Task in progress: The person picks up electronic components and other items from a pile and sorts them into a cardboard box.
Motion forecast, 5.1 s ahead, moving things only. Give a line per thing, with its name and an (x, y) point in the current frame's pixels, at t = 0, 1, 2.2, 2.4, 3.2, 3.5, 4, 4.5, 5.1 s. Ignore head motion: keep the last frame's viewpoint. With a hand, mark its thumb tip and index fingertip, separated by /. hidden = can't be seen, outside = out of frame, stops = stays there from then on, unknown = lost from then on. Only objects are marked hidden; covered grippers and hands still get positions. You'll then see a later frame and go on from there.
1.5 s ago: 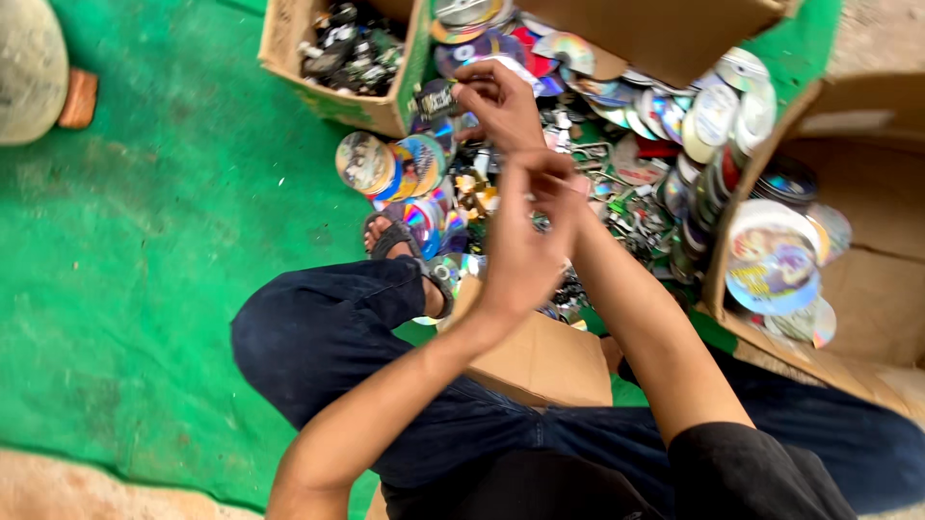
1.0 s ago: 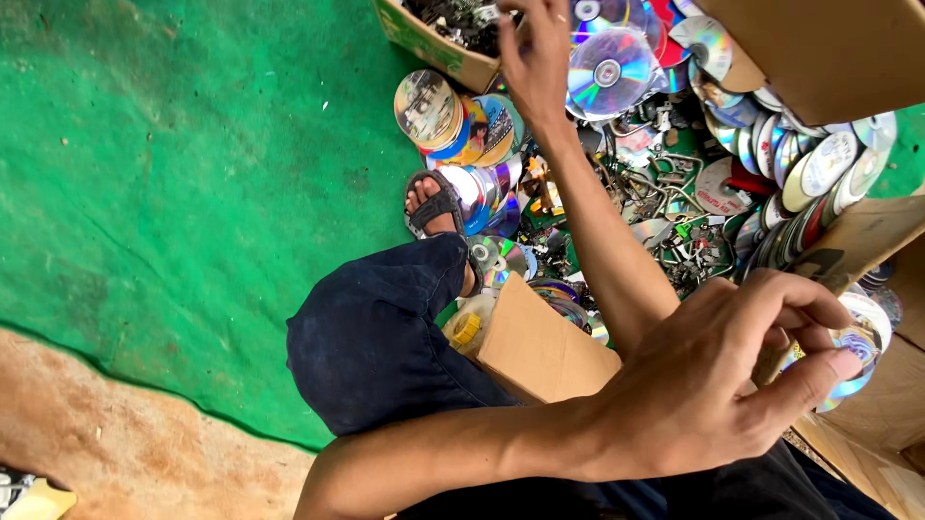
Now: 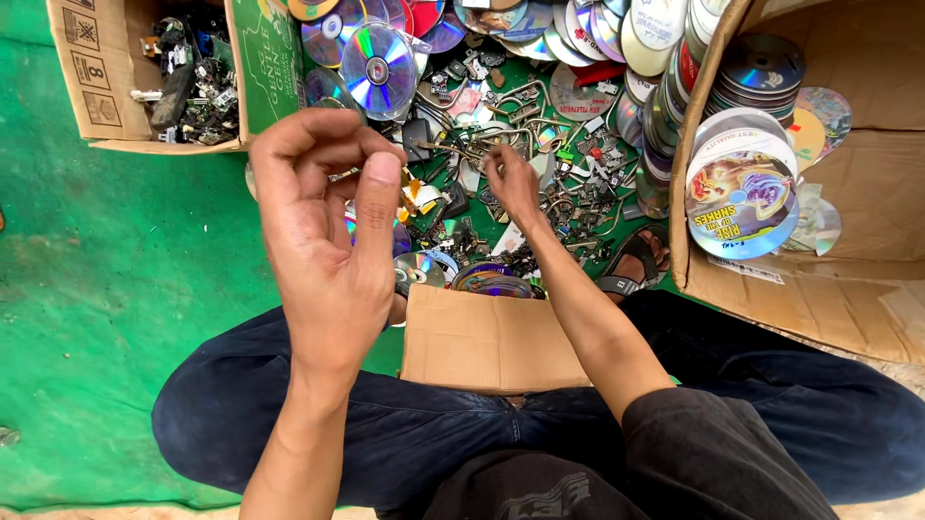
Maxtor hard disk drive: hidden hidden (550, 237) (563, 207) (567, 191) (566, 196) (533, 231) (538, 242) (546, 251)
left hand: (378, 163)/(343, 127) (323, 217)/(289, 179) (436, 220)/(417, 171) (484, 175)/(461, 142) (487, 194)/(488, 152) (465, 221)/(507, 153) (510, 210)/(523, 177) (530, 236)/(536, 192) (543, 260)/(540, 191)
right hand: (487, 159)/(486, 158) (444, 222)/(454, 205) (590, 213)/(618, 232) (642, 203)/(632, 197) (627, 232)/(640, 183) (613, 247)/(631, 229) (572, 287)/(594, 200) (574, 284)/(579, 218) (574, 287)/(576, 229)

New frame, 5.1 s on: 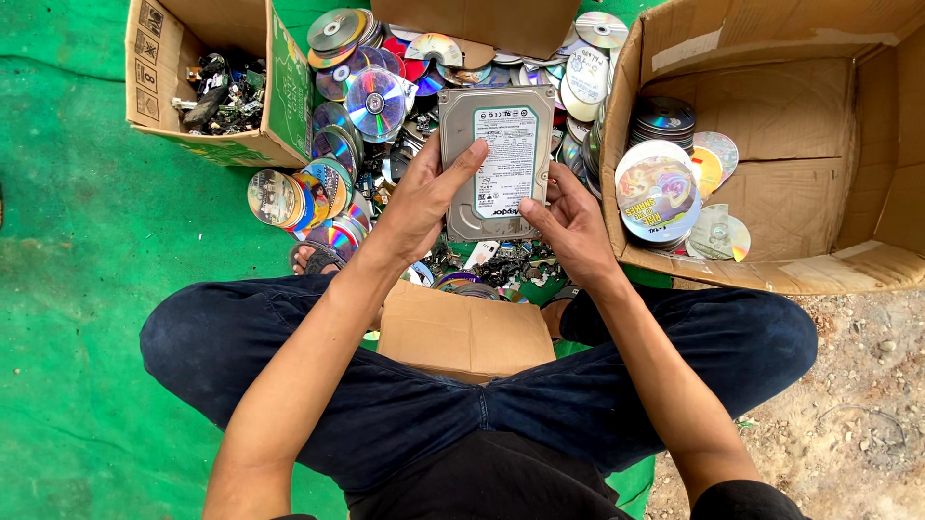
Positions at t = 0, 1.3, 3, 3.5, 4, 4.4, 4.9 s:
black power adapter with cord: (434, 218) (434, 218) (434, 218) (434, 218) (435, 217) (462, 242) (481, 194)
left hand: (490, 145)/(490, 119) (471, 122)/(486, 123) (392, 58)/(407, 67) (321, 47)/(322, 23) (342, 75)/(346, 42) (346, 81)/(354, 56) (400, 164)/(439, 97)

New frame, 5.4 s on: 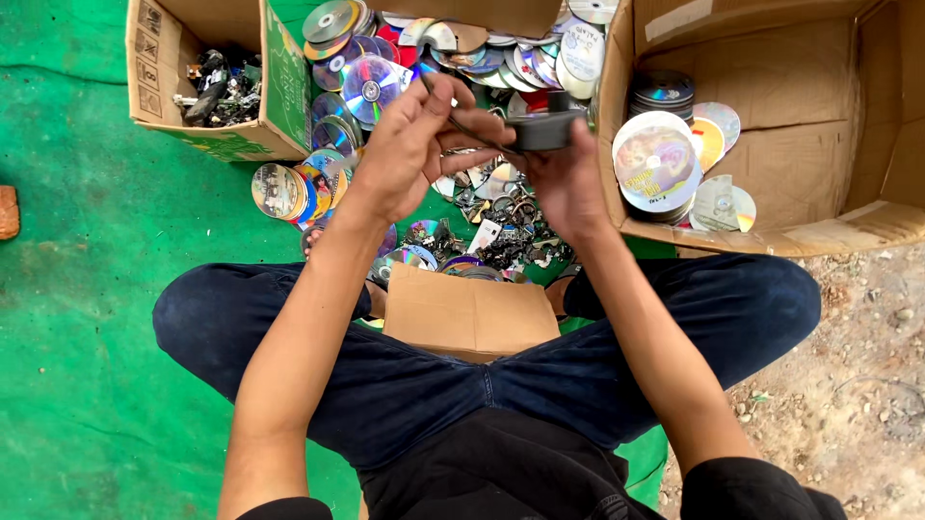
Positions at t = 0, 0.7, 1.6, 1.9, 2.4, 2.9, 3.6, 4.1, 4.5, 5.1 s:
black power adapter with cord: (543, 130) (503, 102) outside (169, 11) (29, 11) (413, 29) (553, 102) (557, 105) (541, 119) (520, 130)
left hand: (444, 85)/(464, 103) (458, 109)/(436, 78) (302, 20)/(318, 8) (180, 8)/outside (36, 8)/outside (401, 66)/(353, 28) (525, 161)/(495, 106) (527, 160)/(503, 112) (508, 177)/(510, 114) (511, 184)/(503, 139)
right hand: (583, 119)/(533, 118) (519, 156)/(535, 84) (497, 178)/(482, 190) (479, 192)/(473, 203) (523, 187)/(525, 202) (532, 152)/(526, 142) (544, 144)/(530, 166) (544, 142)/(527, 160) (514, 159)/(513, 151) (506, 158)/(513, 133)

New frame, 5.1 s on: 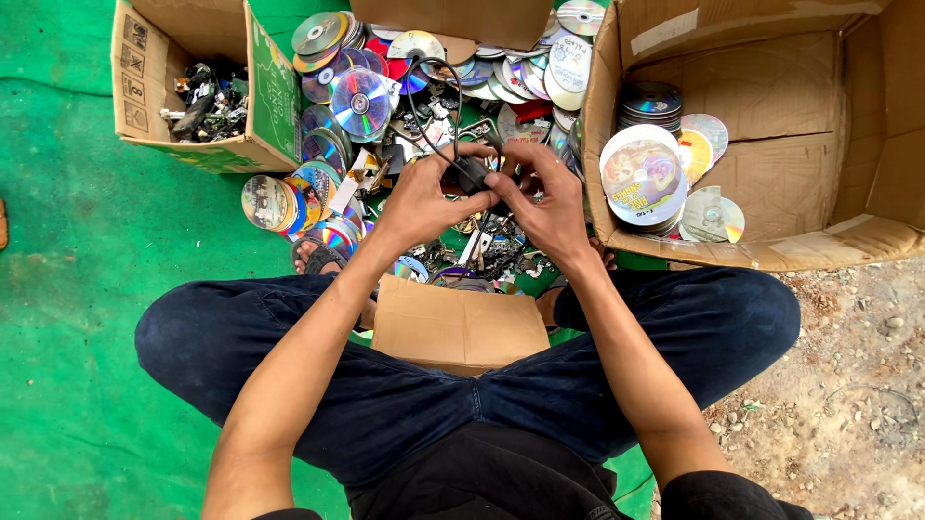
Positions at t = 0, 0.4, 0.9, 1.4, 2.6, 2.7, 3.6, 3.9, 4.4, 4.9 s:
black power adapter with cord: (478, 176) (478, 171) (477, 160) outside hidden hidden hidden hidden hidden hidden
small black optical pickup component: hidden hidden hidden hidden (436, 106) (423, 107) (474, 130) (470, 122) (472, 131) (481, 153)
left hand: (497, 198)/(489, 152) (481, 169)/(464, 141) (479, 147)/(464, 134) (421, 98)/(393, 58) (443, 187)/(444, 162) (439, 174)/(437, 151) (452, 133)/(456, 118) (444, 121)/(447, 110) (452, 130)/(453, 120) (459, 146)/(460, 135)
right hand: (491, 172)/(497, 148) (467, 199)/(476, 139) (460, 169)/(470, 128) outside (424, 126)/(428, 107) (421, 114)/(424, 96) (469, 161)/(475, 114) (487, 140)/(487, 119) (477, 138)/(483, 122) (500, 117)/(489, 136)

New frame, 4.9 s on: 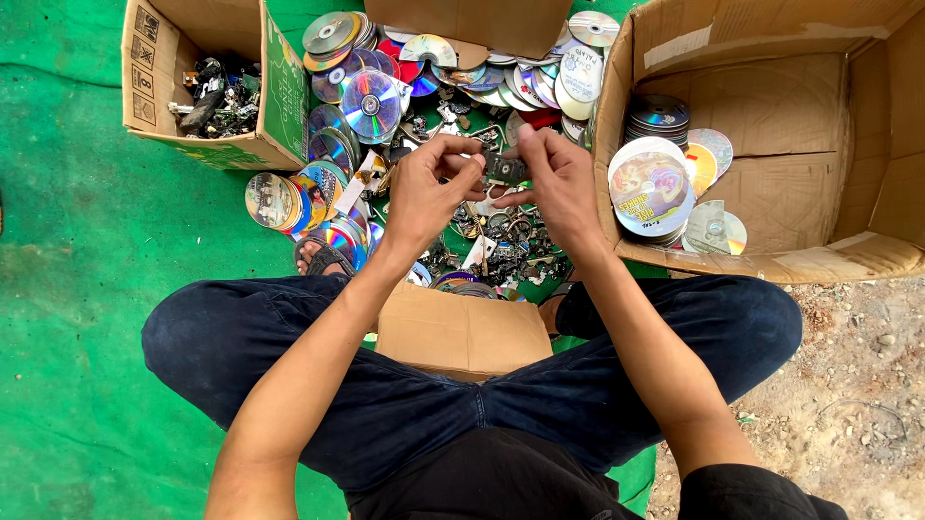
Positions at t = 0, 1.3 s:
small black optical pickup component: (502, 168) (493, 135)
left hand: (480, 161)/(481, 149) (472, 132)/(469, 118)
right hand: (523, 133)/(510, 151) (517, 144)/(518, 116)

